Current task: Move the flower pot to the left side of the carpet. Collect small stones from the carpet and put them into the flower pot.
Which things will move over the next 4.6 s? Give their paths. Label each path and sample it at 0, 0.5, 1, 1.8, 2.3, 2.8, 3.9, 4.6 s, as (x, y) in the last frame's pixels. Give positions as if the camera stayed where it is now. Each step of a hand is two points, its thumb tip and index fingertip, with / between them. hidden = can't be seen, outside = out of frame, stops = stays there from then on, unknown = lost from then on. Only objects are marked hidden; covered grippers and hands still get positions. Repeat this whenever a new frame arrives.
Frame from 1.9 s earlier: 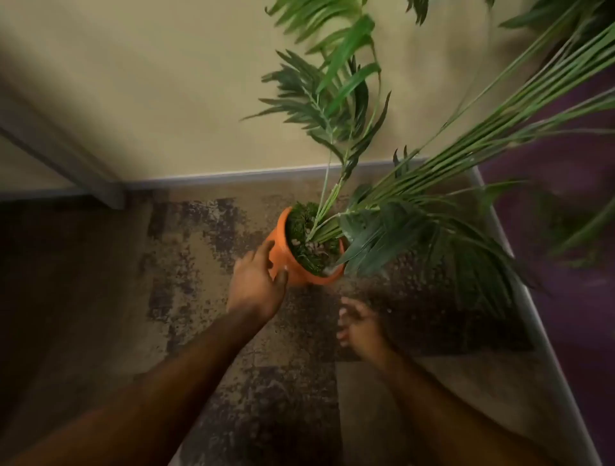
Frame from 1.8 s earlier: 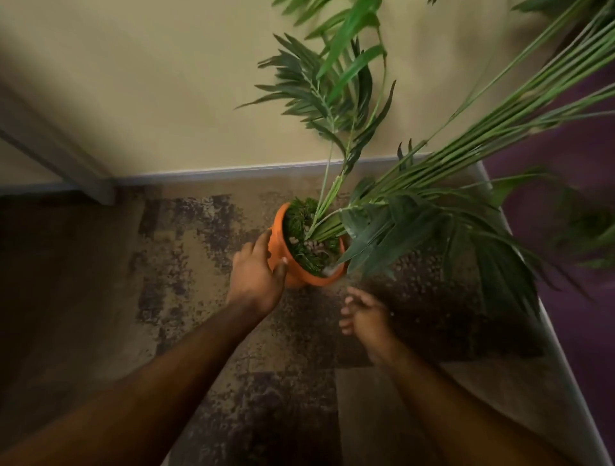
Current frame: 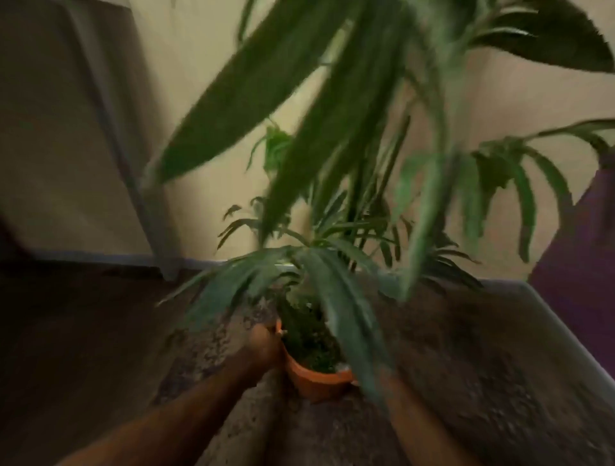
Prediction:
orange flower pot with palm plant: (318, 356) (315, 353) (311, 351) (270, 357) (269, 349) stops

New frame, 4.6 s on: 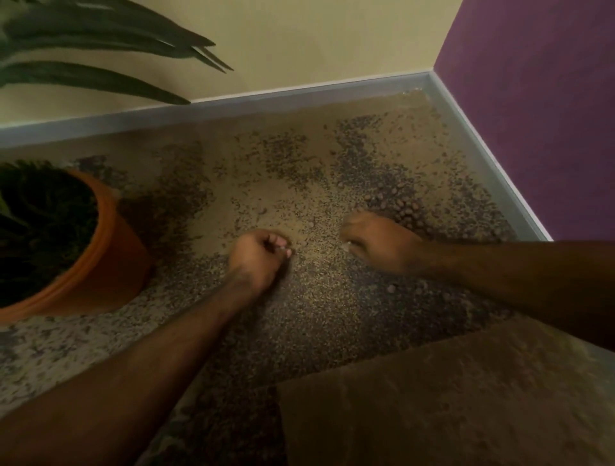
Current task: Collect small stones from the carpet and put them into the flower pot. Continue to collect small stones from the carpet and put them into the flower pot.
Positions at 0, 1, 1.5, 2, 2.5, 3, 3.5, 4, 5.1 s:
handful of small stones: hidden hidden hidden (249, 228) (145, 254) outside hidden hidden hidden
handful of small stones: hidden hidden hidden (289, 233) (195, 235) (74, 227) hidden hidden hidden
left hand: (290, 251)/(290, 247) (265, 211)/(274, 207) (263, 220)/(269, 216) (259, 229)/(261, 215) (157, 228)/(147, 238) outside outside outside (317, 260)/(311, 250)
right hand: (348, 244)/(349, 246) (319, 227)/(308, 228) (319, 227)/(312, 228) (287, 230)/(286, 222) (186, 231)/(171, 218) outside/(37, 202) outside/(3, 210) (198, 131)/(192, 171) (405, 224)/(396, 221)

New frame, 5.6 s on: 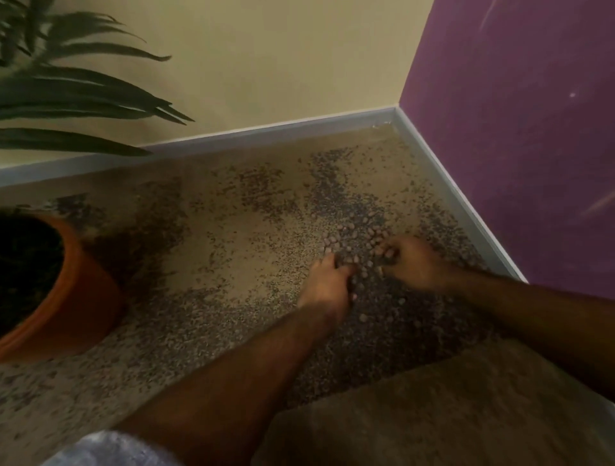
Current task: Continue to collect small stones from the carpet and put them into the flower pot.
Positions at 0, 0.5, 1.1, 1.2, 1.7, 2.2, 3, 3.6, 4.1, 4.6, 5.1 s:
handful of small stones: hidden hidden hidden hidden (315, 299) (312, 304) (307, 313) (287, 306) (89, 347) outside hidden
handful of small stones: hidden hidden hidden hidden (402, 281) (396, 287) (383, 300) (343, 275) (200, 281) (16, 289) hidden
left hand: (356, 293)/(358, 274) (335, 285)/(339, 280) (322, 310)/(325, 302) (319, 313)/(321, 304) (326, 288)/(322, 288) (366, 312)/(359, 308) (309, 292)/(306, 304) (286, 265)/(300, 286) (113, 328)/(120, 316) outside outside
right hand: (381, 272)/(377, 258) (342, 289)/(347, 259) (362, 269)/(357, 271) (365, 259)/(361, 260) (398, 257)/(401, 271) (368, 289)/(379, 286) (381, 276)/(375, 281) (346, 238)/(328, 256) (205, 291)/(185, 288) outside outside

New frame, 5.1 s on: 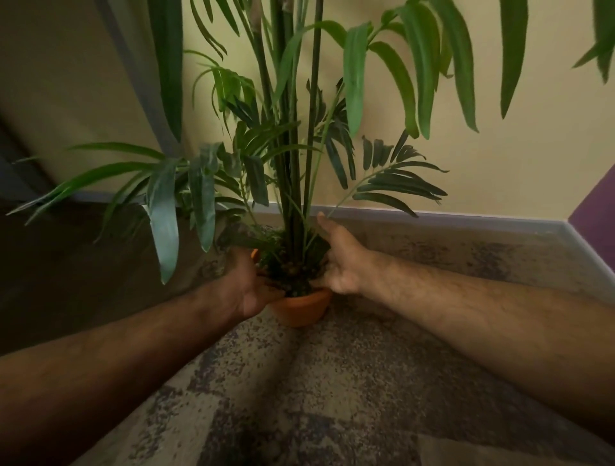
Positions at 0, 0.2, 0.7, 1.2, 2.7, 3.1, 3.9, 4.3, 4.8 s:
left hand: (246, 241)/(279, 271) (250, 242)/(274, 266) (306, 291)/(315, 290) (425, 297)/(426, 297) (512, 380)/(506, 365) (526, 378)/(523, 375) (570, 402)/(572, 404) outside/(599, 438) outside
right hand: (314, 216)/(293, 245) (320, 213)/(308, 245) (410, 269)/(401, 268) (502, 312)/(489, 307) (579, 409)/(563, 369) (607, 422)/(584, 409) outside/(609, 417) outside outside

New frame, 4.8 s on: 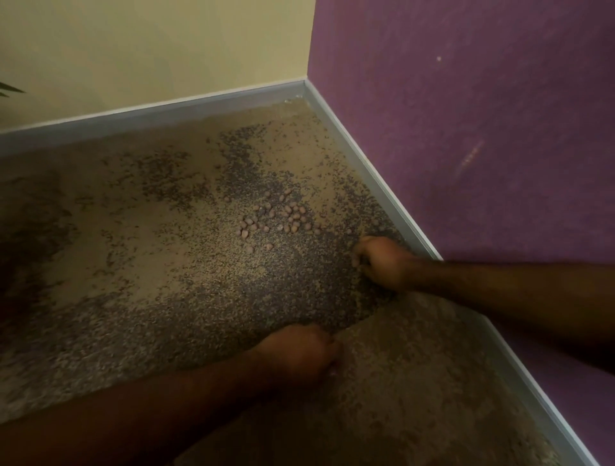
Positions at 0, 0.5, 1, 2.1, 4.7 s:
left hand: (335, 365)/(333, 349) (291, 262)/(282, 286) (257, 237)/(259, 264) (215, 242)/(229, 240) outside
right hand: (365, 265)/(358, 268) (350, 230)/(346, 231) (329, 218)/(329, 216) (313, 224)/(315, 227) outside

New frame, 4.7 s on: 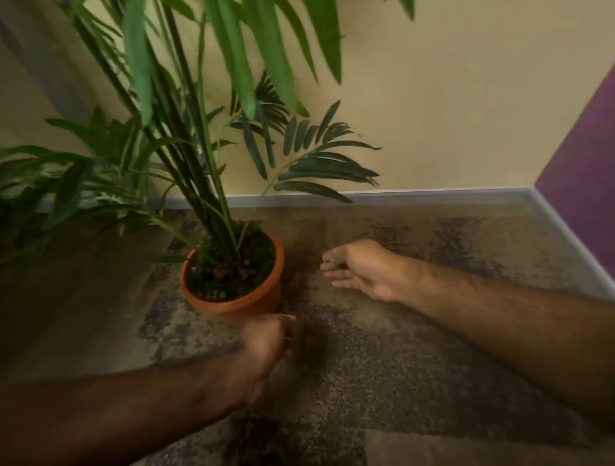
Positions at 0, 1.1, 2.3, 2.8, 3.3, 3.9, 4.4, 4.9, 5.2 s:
handful of small stones: hidden hidden hidden (450, 293) (436, 313) (425, 292) (356, 301) (253, 309) (192, 287)
handful of small stones: hidden hidden (538, 319) (545, 341) (531, 339) (513, 336) (410, 297) (323, 270) (265, 267)
left hand: (290, 317)/(296, 319) (471, 329)/(465, 307) (460, 302)/(458, 295) (452, 285)/(452, 283) (454, 299)/(448, 306) (436, 264)/(440, 284) (362, 288)/(371, 294) (255, 270)/(268, 289) (174, 264)/(192, 263)
right hand: (332, 262)/(321, 261) (519, 332)/(522, 308) (528, 314)/(526, 306) (522, 308)/(535, 329) (509, 360)/(528, 364) (476, 308)/(489, 322) (398, 284)/(393, 288) (312, 237)/(301, 264) (252, 214)/(246, 244)

